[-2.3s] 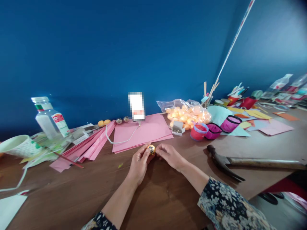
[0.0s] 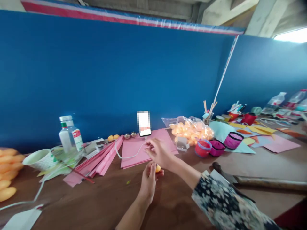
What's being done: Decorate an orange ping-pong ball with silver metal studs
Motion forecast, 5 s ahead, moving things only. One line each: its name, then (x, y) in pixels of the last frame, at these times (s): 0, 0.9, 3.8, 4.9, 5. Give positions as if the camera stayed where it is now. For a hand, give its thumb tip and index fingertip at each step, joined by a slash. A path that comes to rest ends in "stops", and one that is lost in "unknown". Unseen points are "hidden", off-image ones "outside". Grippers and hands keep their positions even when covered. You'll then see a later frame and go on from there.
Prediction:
right hand: (145, 151)/(144, 147) (125, 138)/(124, 137) unknown

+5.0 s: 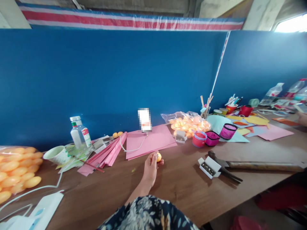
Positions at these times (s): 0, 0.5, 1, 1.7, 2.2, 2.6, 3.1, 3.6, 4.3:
orange ping-pong ball partly covered with studs: (158, 157) (158, 157) (156, 154) (153, 151) stops
left hand: (157, 154)/(159, 153) (156, 155)/(159, 153) (154, 154)/(156, 152) (152, 153)/(150, 147) stops

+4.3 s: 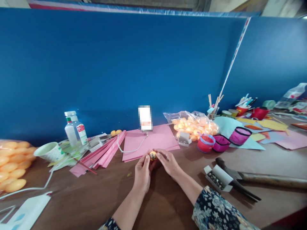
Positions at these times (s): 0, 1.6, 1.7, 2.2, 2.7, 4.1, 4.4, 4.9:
orange ping-pong ball partly covered with studs: (153, 155) (156, 159) (156, 159) (157, 159) (160, 161) stops
small white cardboard stud box: (184, 139) (184, 139) (184, 139) (184, 139) (180, 137) (162, 143) stops
small white cardboard stud box: (218, 180) (211, 164) (208, 160) (199, 155) stops
left hand: (150, 156)/(150, 150) (156, 157)/(154, 151) (156, 157)/(153, 151) (157, 158)/(154, 152) (162, 162)/(160, 155) stops
right hand: (157, 154)/(153, 150) (213, 158)/(205, 152) (210, 155)/(203, 151) (195, 144)/(191, 144) (182, 140)/(182, 140) (163, 141)/(165, 140) (162, 141)/(165, 140) (160, 140)/(163, 139)

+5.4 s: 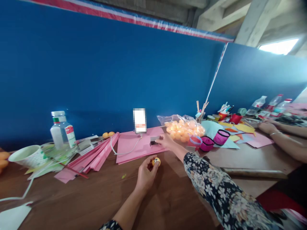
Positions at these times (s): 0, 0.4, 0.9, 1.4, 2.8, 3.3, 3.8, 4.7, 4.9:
small white cardboard stud box: (154, 141) (154, 144) (152, 144) (158, 135) (155, 150) (116, 138) (98, 140) (107, 139) (107, 139)
right hand: (155, 141)/(158, 141) (156, 146)/(156, 146) (157, 147)/(153, 147) (159, 136)/(160, 136) (159, 147)/(159, 150) (119, 136)/(122, 138) (103, 133)/(103, 134) (161, 144)/(160, 145) (160, 144)/(159, 145)

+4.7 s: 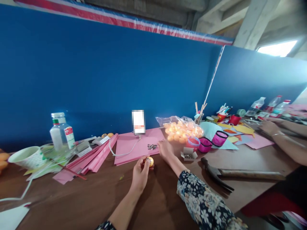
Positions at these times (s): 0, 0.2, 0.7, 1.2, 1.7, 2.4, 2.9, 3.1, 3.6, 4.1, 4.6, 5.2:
orange ping-pong ball partly covered with studs: (150, 162) (150, 161) (149, 159) (146, 157) stops
left hand: (149, 160)/(149, 155) (148, 159)/(148, 154) (146, 159)/(146, 153) stops
right hand: (159, 145)/(158, 146) (158, 146)/(157, 147) (159, 145)/(158, 144) (152, 154)/(151, 154) (153, 154)/(153, 154) (150, 157)/(149, 158) (150, 157)/(149, 159) stops

